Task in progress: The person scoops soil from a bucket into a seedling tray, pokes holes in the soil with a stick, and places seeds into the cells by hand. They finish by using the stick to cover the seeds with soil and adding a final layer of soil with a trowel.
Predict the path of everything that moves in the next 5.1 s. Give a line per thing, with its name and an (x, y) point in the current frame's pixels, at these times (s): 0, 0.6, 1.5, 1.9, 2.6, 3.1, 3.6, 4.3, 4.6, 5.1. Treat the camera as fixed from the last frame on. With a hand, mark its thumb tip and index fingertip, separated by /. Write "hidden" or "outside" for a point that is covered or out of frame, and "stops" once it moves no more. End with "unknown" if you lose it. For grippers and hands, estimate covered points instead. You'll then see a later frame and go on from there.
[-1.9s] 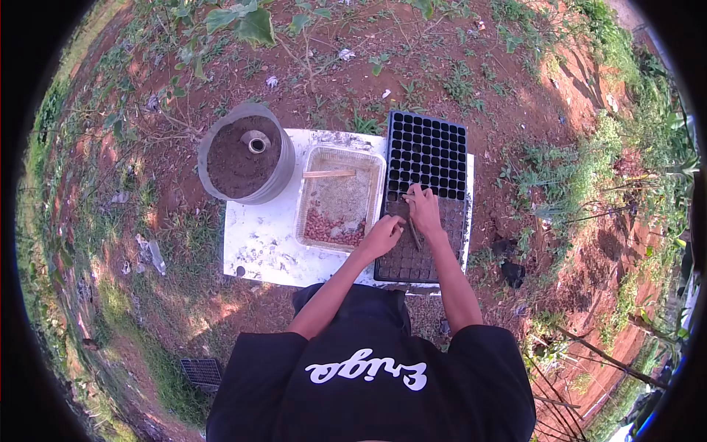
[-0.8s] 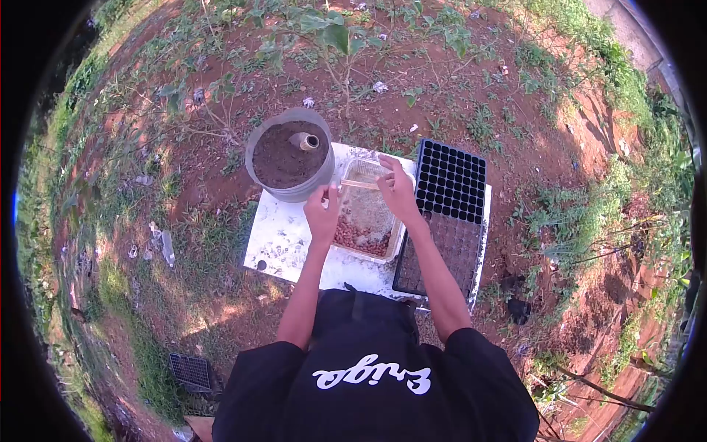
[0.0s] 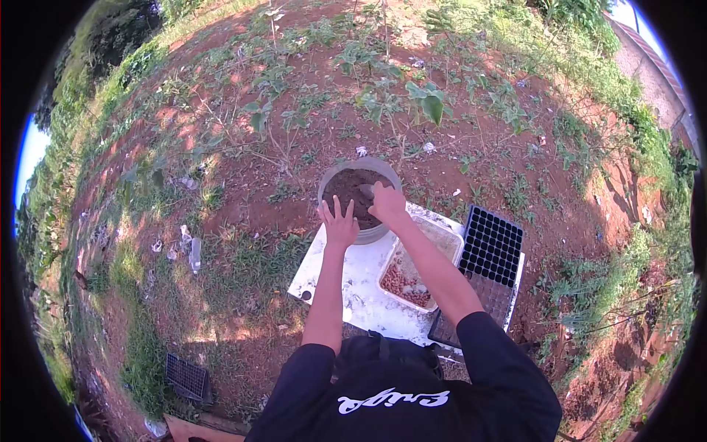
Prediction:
garden trowel with a wooden handle: (368, 191) (374, 197) (382, 186) (370, 190) (376, 199) (405, 204) (477, 271) (479, 297) stops
left hand: (354, 220)/(351, 200) (353, 222)/(341, 196) (353, 223)/(341, 197) (353, 223)/(342, 197) (352, 223)/(341, 198) (352, 222)/(340, 198) (350, 218)/(337, 198) (446, 308)/(455, 294) (440, 331)/(455, 317) (430, 338)/(450, 319)
right hand: (371, 207)/(378, 187) (376, 212)/(380, 202) (379, 201)/(384, 192) (378, 195)/(382, 189) (386, 195)/(390, 197) (423, 202)/(425, 206) (494, 282)/(494, 281) (492, 305)/(491, 306) stops

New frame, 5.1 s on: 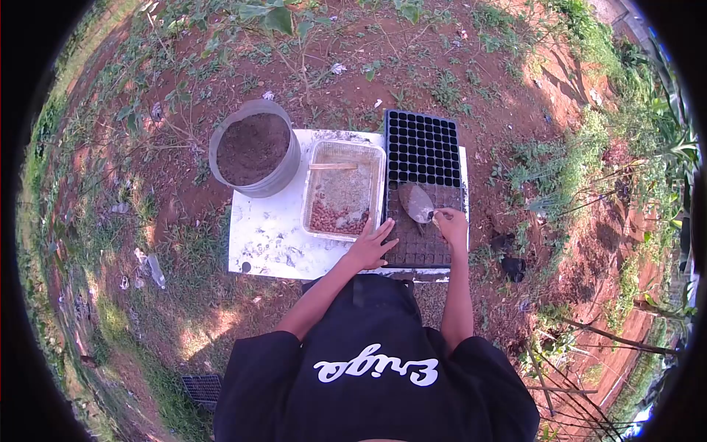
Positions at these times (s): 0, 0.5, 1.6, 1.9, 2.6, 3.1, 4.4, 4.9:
garden trowel with a wooden handle: (418, 204) (419, 204) (421, 203) (422, 204) (423, 205) (427, 204) (250, 150) (246, 157)
right hand: (436, 211)/(437, 210) (436, 211)/(438, 210) (435, 215)/(438, 211) (435, 217)/(438, 212) (435, 217)/(438, 212) (439, 218)/(442, 212) (371, 215)/(369, 210) (359, 215)/(352, 208)

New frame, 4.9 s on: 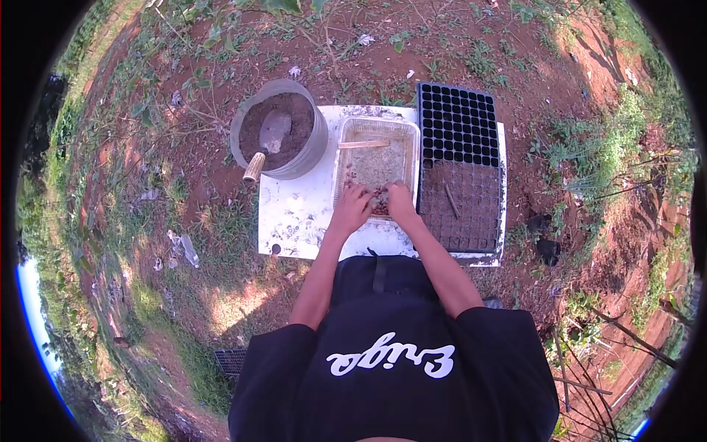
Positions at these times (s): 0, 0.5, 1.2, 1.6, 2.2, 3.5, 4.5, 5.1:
short dark brown stick: (451, 201) (451, 201) (448, 197) (451, 198) (448, 175) (452, 168) stops
left hand: (370, 205)/(371, 195) (368, 208)/(369, 197) (369, 207)/(370, 195) (369, 208)/(371, 195) (416, 221)/(400, 194) unknown
right hand: (392, 195)/(385, 187) (384, 198)/(385, 193) (449, 199)/(453, 195) (454, 205)/(457, 202) (452, 177)/(450, 173) stops

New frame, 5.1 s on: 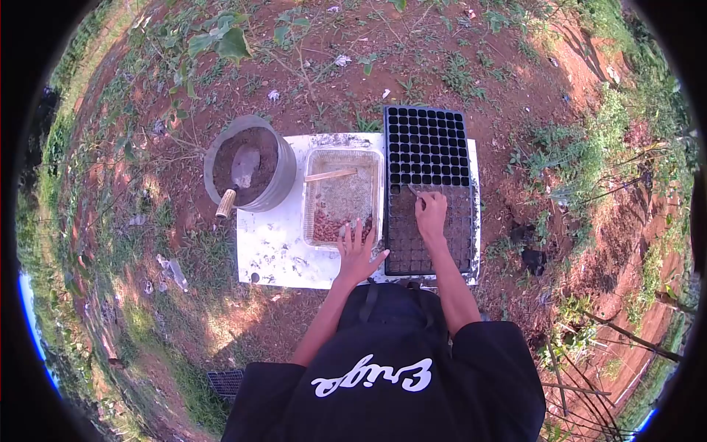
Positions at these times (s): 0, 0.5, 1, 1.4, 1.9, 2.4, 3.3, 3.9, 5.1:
short dark brown stick: (415, 193) (410, 194) (423, 193) (430, 200) (426, 193) (413, 192) (427, 191) stops
right hand: (420, 199)/(419, 194) (416, 201)/(416, 196) (425, 200)/(426, 193) (414, 208)/(411, 189) (431, 197)/(434, 189) (417, 197)/(416, 191) (431, 197)/(427, 188) (408, 199)/(410, 186) (410, 202)/(411, 188)

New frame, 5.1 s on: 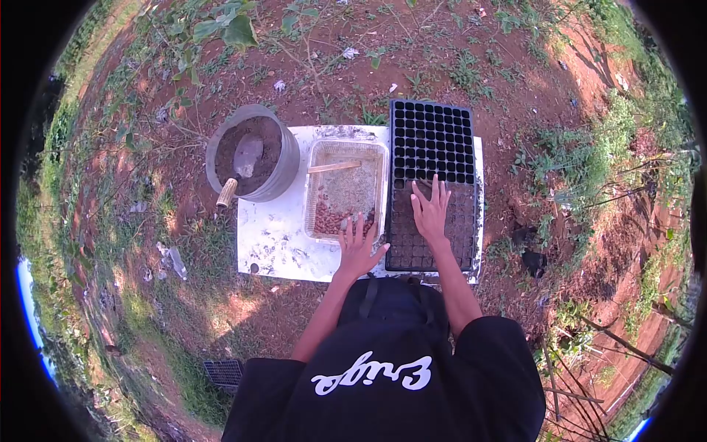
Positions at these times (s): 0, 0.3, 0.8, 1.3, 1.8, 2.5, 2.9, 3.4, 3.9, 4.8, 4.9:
small reddish seed: hidden hidden hidden hidden hidden (379, 228) (393, 226) (394, 211) (404, 187) hidden hidden
right hand: (414, 198)/(415, 184) (431, 204)/(435, 188) (412, 205)/(413, 198) (352, 213)/(346, 209) (338, 204)/(337, 202) (384, 229)/(386, 225) (395, 227)/(394, 226) (396, 214)/(397, 210) (406, 187)/(407, 185) (400, 182)/(402, 183) (400, 182)/(402, 183)

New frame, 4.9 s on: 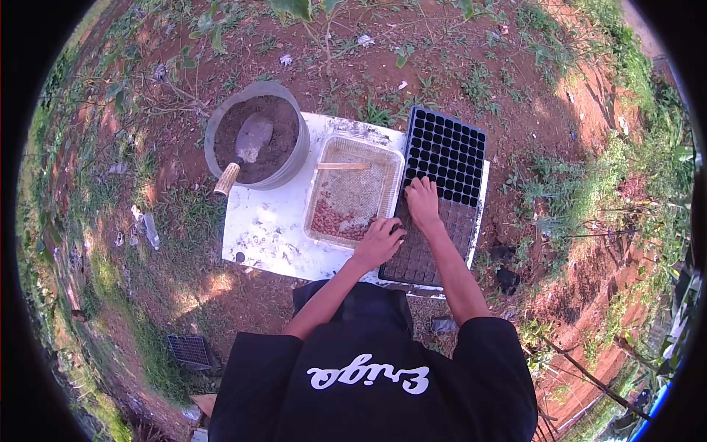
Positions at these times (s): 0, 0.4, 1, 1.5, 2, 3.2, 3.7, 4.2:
short dark brown stick: (430, 207) (430, 207) (430, 207) (430, 207) (430, 207) (418, 211) (415, 209) (416, 201)
right hand: (408, 193)/(410, 194) (411, 193)/(409, 195) (410, 204)/(410, 198) (425, 219)/(432, 201) unknown

